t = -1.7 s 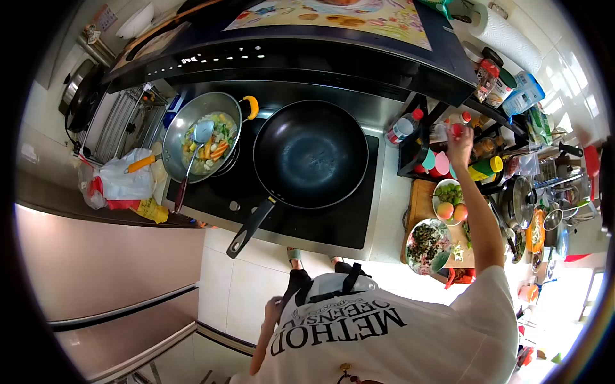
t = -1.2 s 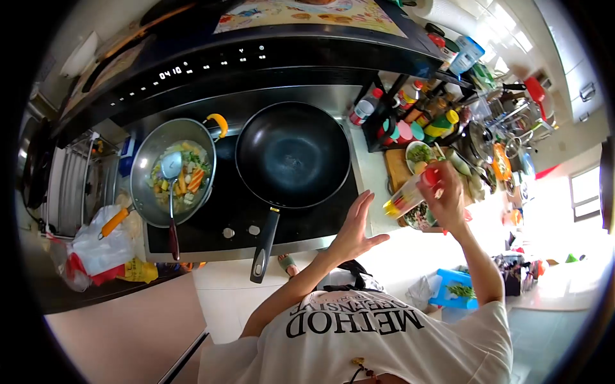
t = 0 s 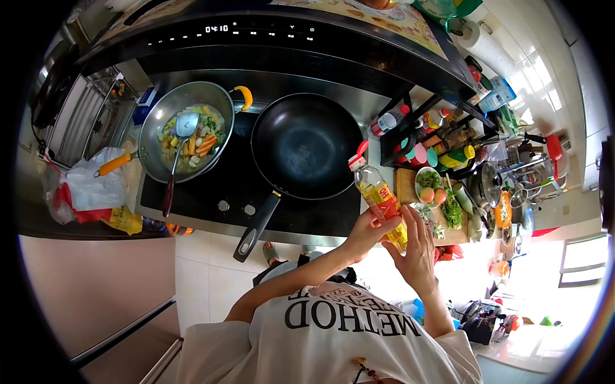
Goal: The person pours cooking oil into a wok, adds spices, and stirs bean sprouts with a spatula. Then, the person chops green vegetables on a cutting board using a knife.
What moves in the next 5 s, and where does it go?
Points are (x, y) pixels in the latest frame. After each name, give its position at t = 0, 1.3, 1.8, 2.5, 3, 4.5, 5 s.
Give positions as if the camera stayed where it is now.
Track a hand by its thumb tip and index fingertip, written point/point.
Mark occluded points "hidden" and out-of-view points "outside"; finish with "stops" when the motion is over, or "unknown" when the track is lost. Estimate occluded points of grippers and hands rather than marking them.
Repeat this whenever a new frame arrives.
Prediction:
cooking oil bottle with red flip cap: (381, 202) (370, 185) (369, 186) (379, 184) (370, 175) (358, 187) (382, 204)
left hand: (396, 220)/(397, 208) (387, 207)/(391, 196) (386, 208)/(392, 198) (395, 206)/(402, 197) (390, 199)/(395, 188) (369, 222)/(365, 202) (394, 229)/(389, 200)
right hand: (386, 242)/(407, 207) (388, 232)/(394, 191) (387, 233)/(395, 192) (395, 233)/(406, 192) (391, 228)/(403, 186) (358, 241)/(377, 211) (421, 203)/(438, 183)

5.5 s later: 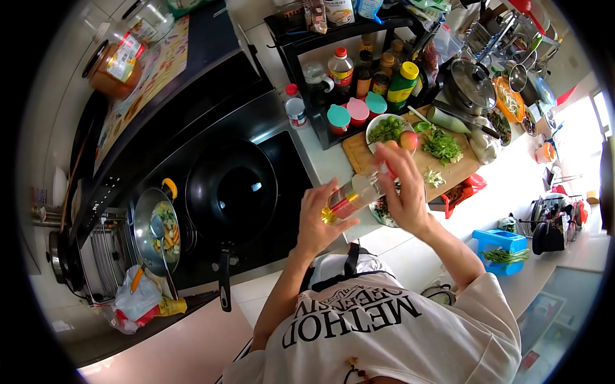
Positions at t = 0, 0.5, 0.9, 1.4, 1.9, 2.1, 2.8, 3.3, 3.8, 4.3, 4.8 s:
cooking oil bottle with red flip cap: (353, 197) (363, 92) (322, 90) stops
teal spice jar lid: (376, 103) (376, 103) (376, 103) (376, 103) (376, 103) (376, 103) (376, 103) (378, 101) (379, 89) stops
left hand: (354, 222)/(335, 180) (319, 247)/(302, 225) (309, 269)/(298, 256) (318, 278)/(309, 265) (319, 278)/(318, 266) (331, 273)/(331, 260) (390, 154)/(390, 148) (380, 112)/(380, 105) (378, 94)/(374, 90) (372, 94)/(370, 93) (373, 93)/(370, 93)
right hand: (382, 174)/(380, 147) (382, 82)/(383, 61) (316, 84)/(310, 74) (324, 97)/(320, 77) (403, 242)/(407, 231) (416, 245)/(418, 237) (413, 116)/(412, 113) (421, 121)/(418, 120) (397, 110)/(394, 105) (397, 116)/(390, 106) (371, 113)/(369, 111)

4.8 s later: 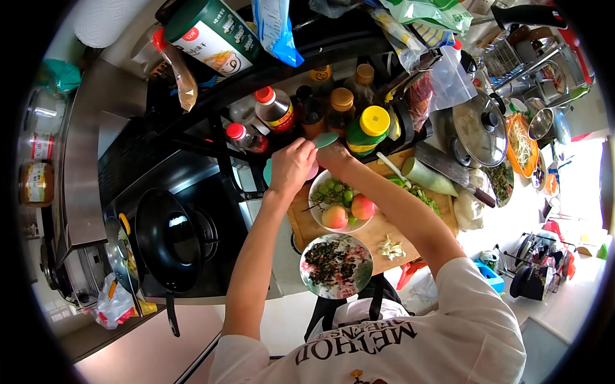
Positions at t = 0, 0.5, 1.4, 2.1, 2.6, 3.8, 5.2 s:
left hand: (315, 150)/(311, 150) (313, 145)/(308, 145) (313, 146)/(308, 145) (313, 147)/(309, 146) (311, 144)/(307, 144) (281, 192)/(324, 175) (309, 305)/(375, 298)
right hand: (324, 160)/(321, 157) (324, 160)/(321, 159) (322, 159)/(323, 159) (325, 160)/(324, 160) (323, 159)/(321, 160) (317, 226)/(297, 218) (344, 347)/(343, 339)

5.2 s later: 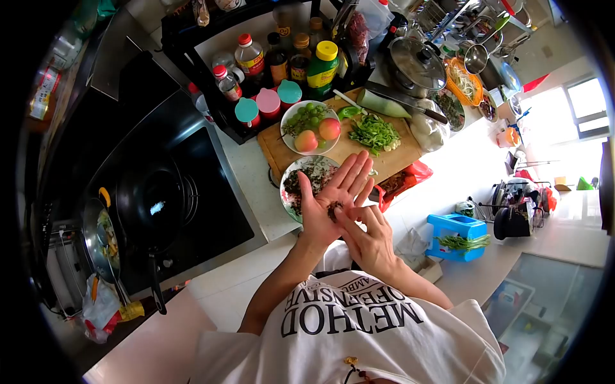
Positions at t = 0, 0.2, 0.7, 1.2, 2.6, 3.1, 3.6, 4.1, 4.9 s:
small handful of dark peppercorns: (334, 210) (355, 214) hidden hidden hidden (412, 223) (424, 221) stops
left hand: (297, 170)/(356, 152) (320, 174)/(377, 158) unknown
right hand: (343, 232)/(339, 212) (369, 226)/(368, 213) (429, 211)/(434, 204) (441, 216)/(444, 209) (434, 183)/(434, 181) (439, 213)/(439, 210) (437, 225)/(435, 214) (434, 218)/(434, 211) (433, 221)/(433, 214)

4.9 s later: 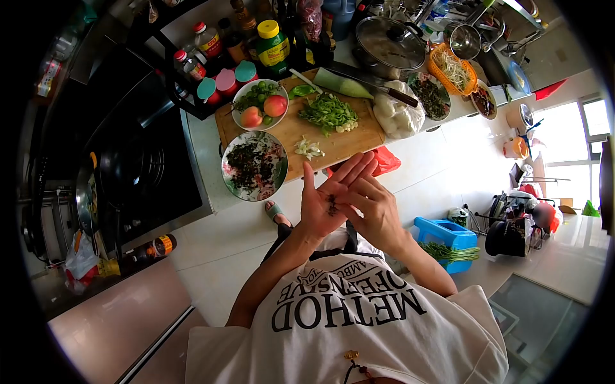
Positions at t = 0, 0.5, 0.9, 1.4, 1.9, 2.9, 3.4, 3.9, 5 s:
right hand: (344, 207)/(341, 197) (341, 208)/(342, 200) (339, 206)/(342, 199) (343, 206)/(344, 199) (375, 174)/(377, 171) (352, 199)/(343, 189) (357, 206)/(355, 198) (351, 212)/(348, 206) (351, 217)/(345, 208)

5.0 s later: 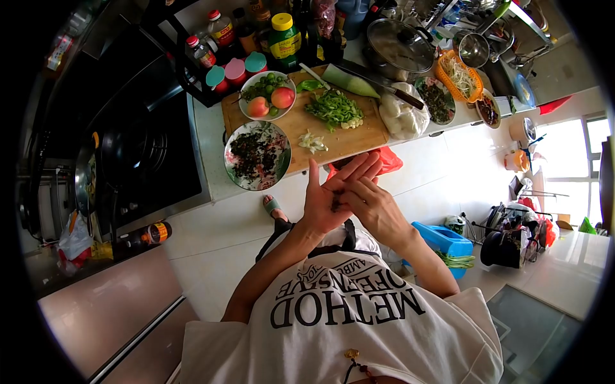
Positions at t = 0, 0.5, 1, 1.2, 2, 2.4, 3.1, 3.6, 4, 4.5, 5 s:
small handful of dark peppercorns: (336, 203) (338, 200) (339, 199) (339, 198) (325, 194) (334, 196) (337, 196) (331, 194) (326, 193) (327, 186) (346, 187)
left hand: (311, 157)/(367, 151) (313, 157)/(369, 151) (315, 153)/(371, 149) (316, 154)/(371, 149) (297, 152)/(349, 143) (309, 152)/(364, 146) (313, 150)/(368, 146) unknown
right hand: (352, 209)/(347, 200) (358, 204)/(354, 196) (353, 204)/(351, 195) (356, 197)/(356, 189) (366, 183)/(363, 175) (347, 202)/(344, 195) (347, 194)/(349, 188) (351, 200)/(349, 193) (378, 175)/(375, 167) (353, 194)/(351, 175) (355, 199)/(356, 169)

